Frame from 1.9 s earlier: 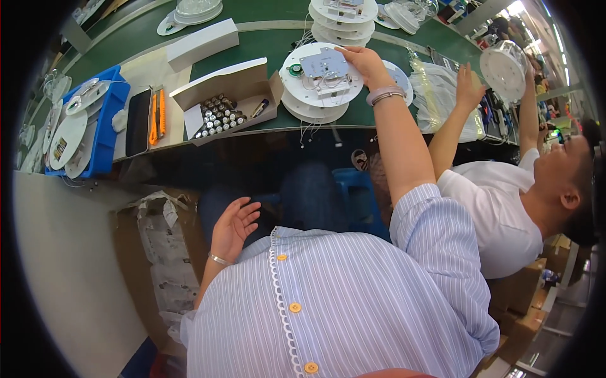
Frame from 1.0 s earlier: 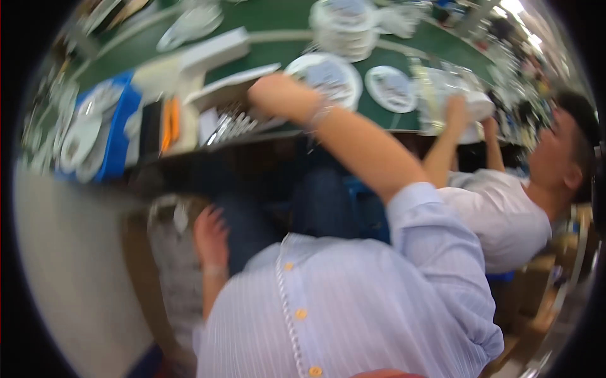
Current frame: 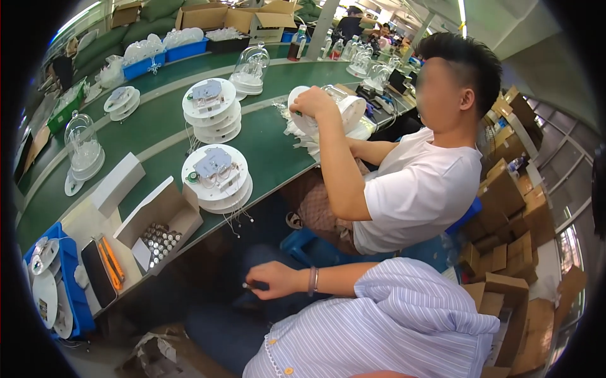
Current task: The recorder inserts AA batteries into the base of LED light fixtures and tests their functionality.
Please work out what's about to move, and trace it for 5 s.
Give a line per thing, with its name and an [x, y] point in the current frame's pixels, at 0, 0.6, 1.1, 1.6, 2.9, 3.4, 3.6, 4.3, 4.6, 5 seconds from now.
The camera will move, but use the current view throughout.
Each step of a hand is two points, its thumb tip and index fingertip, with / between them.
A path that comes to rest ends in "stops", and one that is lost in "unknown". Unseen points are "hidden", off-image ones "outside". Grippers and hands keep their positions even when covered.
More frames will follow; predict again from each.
white round LED base with circuit board: hidden hidden hidden [169, 356] [300, 231] [274, 254] [269, 261] [265, 259] [270, 266] [266, 269]
gold and blue AA battery: [255, 285] [270, 292] [269, 299] [279, 294] [340, 212] [314, 232] [305, 238] [299, 233] [299, 235] [298, 238]
left hand: [189, 355]/[184, 355] [184, 361]/[179, 362] outside [188, 376]/[181, 370] [358, 187]/[349, 184] [332, 123]/[320, 116] [309, 137]/[297, 124] [226, 294]/[231, 281] [237, 280]/[243, 275] [235, 292]/[234, 286]
right hand: [257, 292]/[253, 284] [272, 296]/[271, 291] [271, 305]/[268, 299] [279, 298]/[276, 294] [327, 217]/[321, 214] [300, 238]/[295, 238] [292, 245]/[287, 243] [288, 238]/[282, 238] [289, 242]/[284, 244] [287, 246]/[281, 247]

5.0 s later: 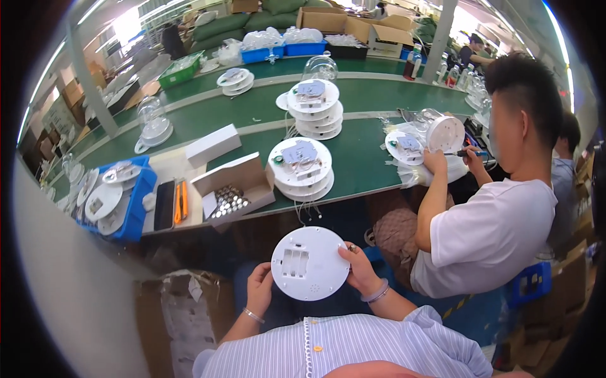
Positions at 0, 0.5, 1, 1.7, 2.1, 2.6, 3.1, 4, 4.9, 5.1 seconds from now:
white round LED base with circuit board: [311, 264] [303, 263] [303, 249] [299, 256] [304, 260] [305, 274] [301, 277] [278, 272] [251, 252] [251, 253]
gold and blue AA battery: [352, 249] [349, 244] [349, 229] [333, 235] [328, 249] [295, 262] [291, 258] [267, 251] [232, 241] [235, 242]
gold and blue AA battery: hidden hidden hidden hidden hidden hidden hidden hidden [249, 188] [256, 228]
left hand: [275, 271]/[277, 266] [262, 269]/[273, 262] [258, 254]/[275, 247] [286, 266]/[283, 250] [293, 266]/[290, 249] [288, 268]/[292, 254] [283, 267]/[290, 257] [254, 268]/[246, 250] [231, 262]/[241, 250] [237, 263]/[240, 249]
right hand: [339, 251]/[333, 249] [334, 247]/[329, 245] [339, 231]/[334, 229] [335, 240]/[332, 230] [331, 253]/[325, 239] [305, 263]/[302, 251] [316, 245]/[307, 219] [292, 242]/[283, 228] [248, 186]/[243, 181] [257, 231]/[247, 217]

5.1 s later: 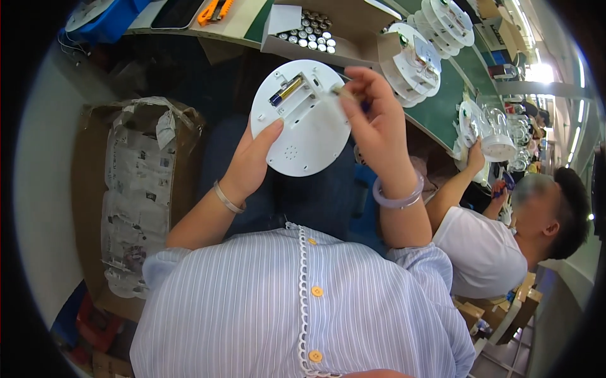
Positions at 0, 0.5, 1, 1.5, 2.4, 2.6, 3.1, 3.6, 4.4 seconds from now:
white round LED base with circuit board: [301, 118] [324, 164] [324, 171] [306, 144] [299, 130] [297, 128] [302, 132] [317, 145] [324, 156]
gold and blue AA battery: [287, 91] [323, 129] [327, 139] [298, 110] [285, 100] [283, 99] [289, 101] [316, 117] [317, 125]
gold and blue AA battery: [349, 96] [334, 140] [328, 149] [301, 120] [289, 110] [287, 108] [293, 110] [319, 127] [319, 136]
gold and blue AA battery: hidden hidden hidden hidden hidden [334, 38] [349, 75] [322, 151] [321, 147]
left hand: [278, 123]/[283, 101] [300, 153]/[315, 139] [305, 161]/[319, 141] [275, 134]/[292, 125] [268, 122]/[281, 116] [268, 123]/[278, 114] [273, 126]/[283, 116] [300, 138]/[307, 121] [308, 155]/[299, 126]
right hand: [346, 100]/[346, 74] [346, 147]/[349, 130] [341, 150]/[346, 129] [354, 60]/[359, 47] [336, 43]/[343, 33] [335, 36]/[346, 30] [361, 91]/[360, 74] [330, 160]/[334, 151] [363, 155]/[358, 137]

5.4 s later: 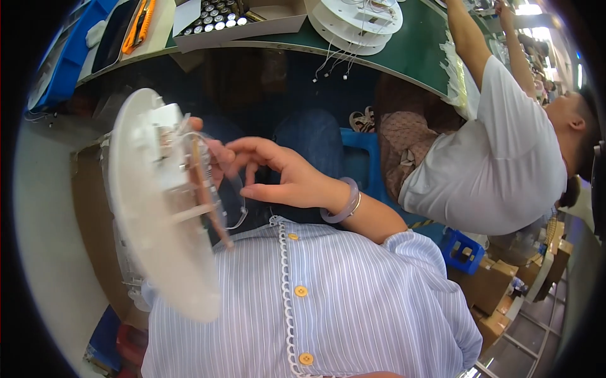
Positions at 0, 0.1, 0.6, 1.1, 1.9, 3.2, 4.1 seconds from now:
white round LED base with circuit board: [166, 203] [134, 215] [104, 225] [125, 242] [141, 157] [338, 18] [394, 26]
left hand: [147, 153]/[191, 118] [140, 159]/[179, 123] [103, 173]/[119, 131] [88, 216]/[83, 156] [114, 143]/[131, 96] [287, 98]/[298, 74] [288, 112]/[294, 87]
right hand: [254, 195]/[232, 141] [253, 202]/[242, 198] [265, 188]/[240, 189] [267, 182]/[236, 155] [274, 170]/[249, 129] [392, 54]/[380, 49] [423, 53]/[412, 34]

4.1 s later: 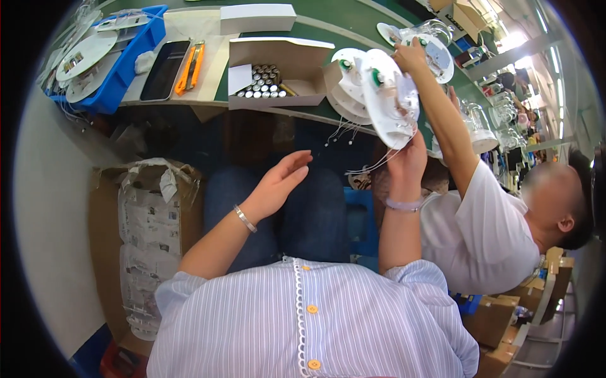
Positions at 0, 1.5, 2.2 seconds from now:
white round LED base with circuit board: [390, 99] [363, 66] [368, 70]
white round LED base with circuit board: [350, 76] [362, 84] [366, 88]
stack of white round LED bases: [346, 102] [357, 106] [360, 108]
left hand: [305, 173]/[309, 152] [341, 83]/[332, 70] [361, 69]/[356, 62]
right hand: [412, 121]/[404, 106] [395, 78]/[394, 89] [399, 75]/[390, 73]

